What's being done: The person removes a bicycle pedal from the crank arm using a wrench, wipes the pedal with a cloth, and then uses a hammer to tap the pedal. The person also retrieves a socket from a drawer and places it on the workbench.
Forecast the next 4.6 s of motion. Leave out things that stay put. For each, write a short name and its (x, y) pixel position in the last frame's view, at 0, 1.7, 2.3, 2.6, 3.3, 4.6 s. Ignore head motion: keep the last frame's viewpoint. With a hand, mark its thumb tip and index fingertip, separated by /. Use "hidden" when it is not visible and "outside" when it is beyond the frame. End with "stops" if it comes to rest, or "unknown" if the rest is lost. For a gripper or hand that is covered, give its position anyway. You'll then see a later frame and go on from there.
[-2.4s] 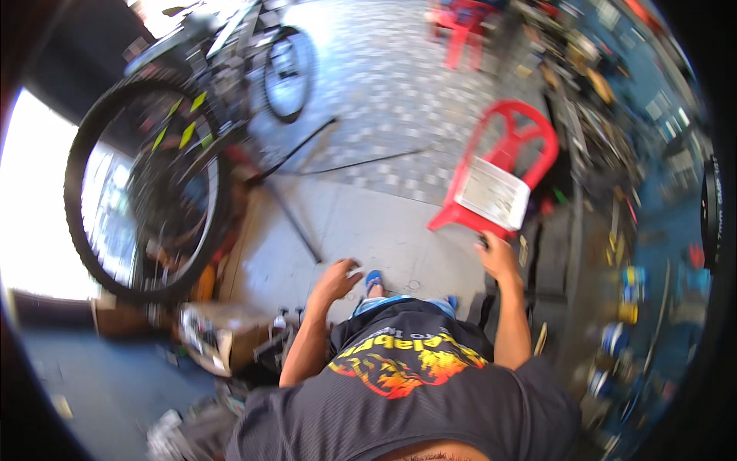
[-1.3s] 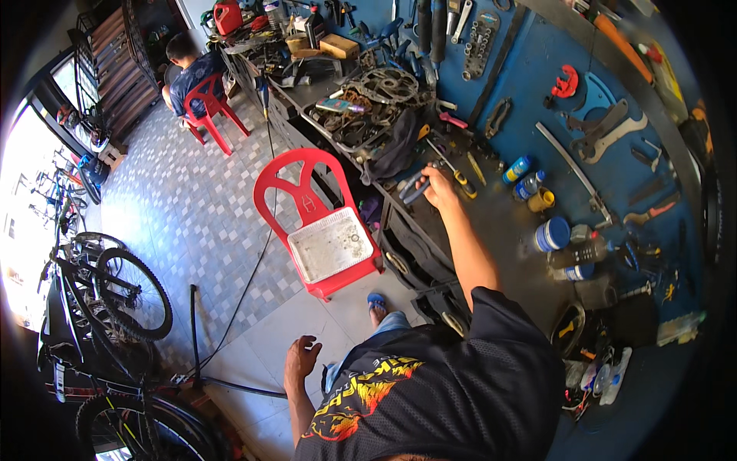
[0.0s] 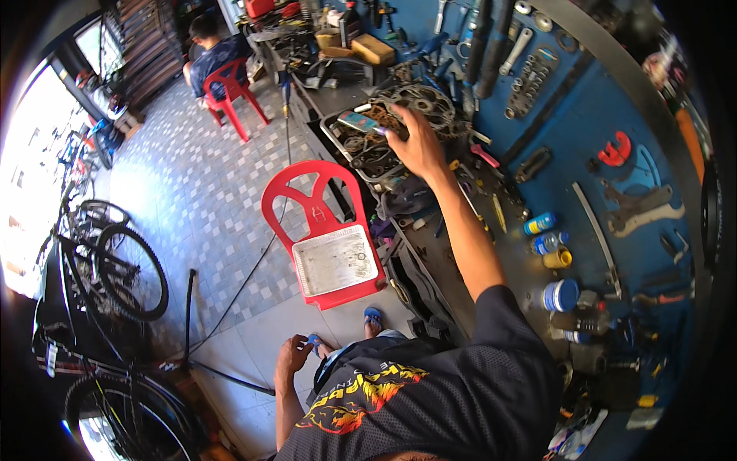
blue T-handle hex wrench: hidden (200, 302) (170, 336) (181, 297) (267, 287) (159, 324)
dark gray cloth: (412, 198) (412, 198) (412, 198) (412, 198) (426, 179) (155, 300)
left hand: (313, 345)/(306, 340) (217, 326)/(186, 320) (172, 332)/(170, 328) (183, 297)/(183, 288) (273, 290)/(269, 277) (166, 316)/(157, 306)
right hand: (391, 134)/(395, 107) (213, 282)/(199, 282) (181, 313)/(185, 307) (249, 280)/(254, 275) (433, 172)/(452, 167) (151, 245)/(147, 277)

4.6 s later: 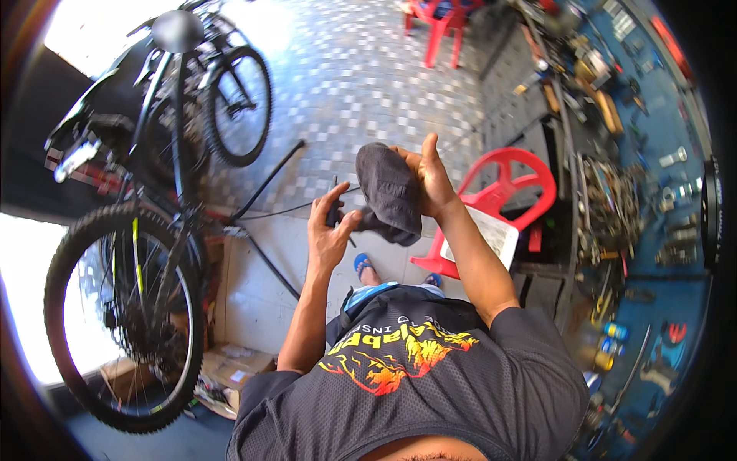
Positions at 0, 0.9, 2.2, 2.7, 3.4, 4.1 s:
blue T-handle hex wrench: (335, 212) (229, 140) (226, 150) (239, 213) (229, 221) (223, 216)
dark gray cloth: (389, 194) (288, 118) (253, 126) (251, 172) (239, 200) hidden
left hand: (362, 212)/(345, 187) (243, 128)/(240, 133) (215, 157)/(210, 158) (230, 211)/(231, 215) (222, 216)/(219, 226) (219, 213)/(214, 223)
right hand: (439, 132)/(380, 153) (311, 112)/(314, 124) (262, 129)/(255, 130) (252, 173)/(254, 178) (246, 199)/(242, 207) (243, 201)/(240, 206)

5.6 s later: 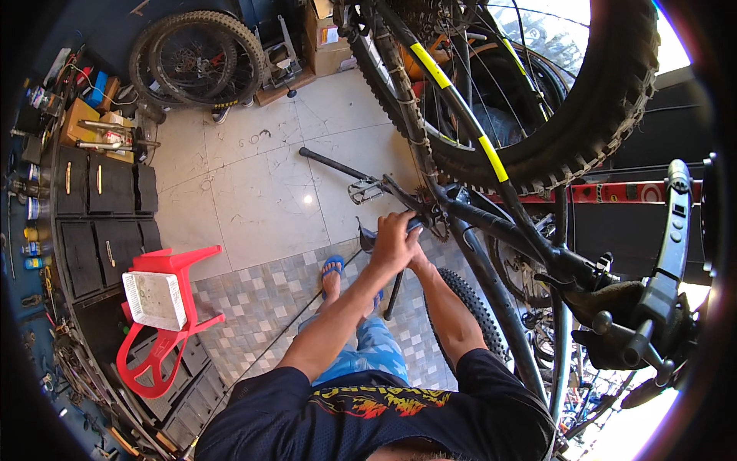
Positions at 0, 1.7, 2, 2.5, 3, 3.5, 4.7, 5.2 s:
blue T-handle hex wrench: (412, 225) (379, 199) (375, 197) (368, 193) (365, 187) (362, 181) hidden hidden
dark gray cloth: (368, 239) (387, 250) (383, 252) (382, 243) (378, 241) (375, 244) (388, 257) (387, 252)
right hand: (385, 249)/(384, 239) (390, 248)/(388, 248) (387, 243)/(384, 239) (379, 237)/(378, 232) (375, 229)/(372, 223) (374, 228)/(373, 222) (382, 207)/(379, 212) (375, 204)/(376, 206)

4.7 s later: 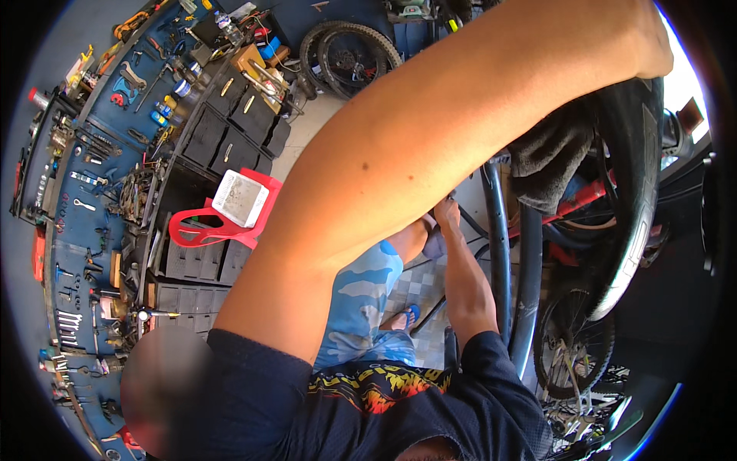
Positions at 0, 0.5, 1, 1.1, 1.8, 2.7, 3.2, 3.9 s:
blue T-handle hex wrench: hidden hidden (449, 147) hidden hidden hidden hidden (460, 172)
dark gray cloth: (434, 239) (436, 237) (434, 205) (432, 205) (433, 210) (439, 227) (440, 226) (441, 246)
left hand: (599, 27)/(575, 18) (590, 32)/(559, 31) (629, 4)/(583, 2) outside outside/(581, 2) (638, 17)/(613, 4) unknown
right hand: (443, 189)/(442, 200) (440, 188)/(442, 197) (434, 175)/(436, 179) (434, 179)/(436, 182) (437, 182)/(438, 185) (438, 183)/(440, 187) (446, 190)/(449, 197) (449, 223)/(454, 231)

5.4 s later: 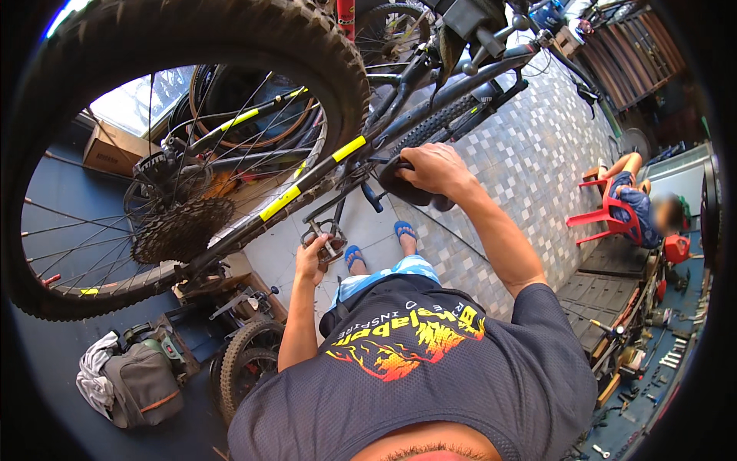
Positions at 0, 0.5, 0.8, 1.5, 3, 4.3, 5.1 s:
dark gray cloth: (410, 184) (424, 181) (413, 192) (342, 221) (358, 220) (416, 168) (372, 193)
bicycle pedal on crank arm: (325, 241) (330, 238) (341, 235) hidden (347, 238) (339, 234) (348, 229)
left hand: (323, 236)/(328, 237) (308, 221)/(327, 227) (316, 214)/(334, 227) (339, 213)/(347, 210) (335, 207)/(344, 210) (331, 221)/(330, 226) (340, 209)/(338, 215)
right hand: (405, 172)/(414, 165) (402, 155)/(414, 167) (401, 158)/(419, 175) (329, 217)/(340, 203) (348, 205)/(365, 207) (431, 147)/(427, 150) (381, 173)/(386, 187)

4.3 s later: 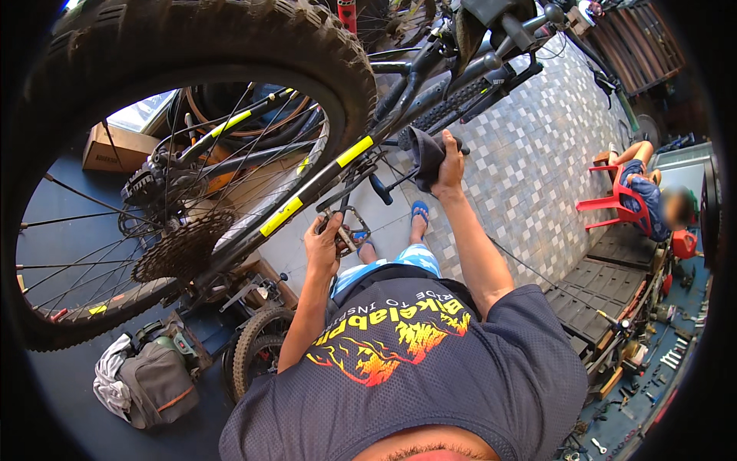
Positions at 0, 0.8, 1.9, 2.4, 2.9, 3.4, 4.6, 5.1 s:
blue T-handle hex wrench: (382, 189) hidden hidden hidden hidden (391, 203) (377, 195) (379, 196)
dark gray cloth: (426, 158) (381, 188) (367, 201) (366, 206) (363, 213) (441, 180) (418, 166) (424, 171)
bicycle pedal on crank arm: (347, 229) (356, 225) (355, 229) (351, 233) (345, 235) (334, 235) (343, 229) (330, 238)
left hand: (338, 216)/(337, 220) (347, 205)/(345, 210) (345, 204)/(346, 208) (344, 207)/(344, 213) (339, 210)/(340, 216) (326, 220)/(326, 227) (343, 215)/(341, 224) (328, 225)/(327, 234)
right hand: (442, 135)/(437, 138) (389, 167)/(395, 182) (371, 185)/(383, 192) (364, 196)/(379, 201) (360, 205)/(375, 208) (473, 150)/(459, 155) (437, 134)/(425, 141) (446, 140)/(435, 141)

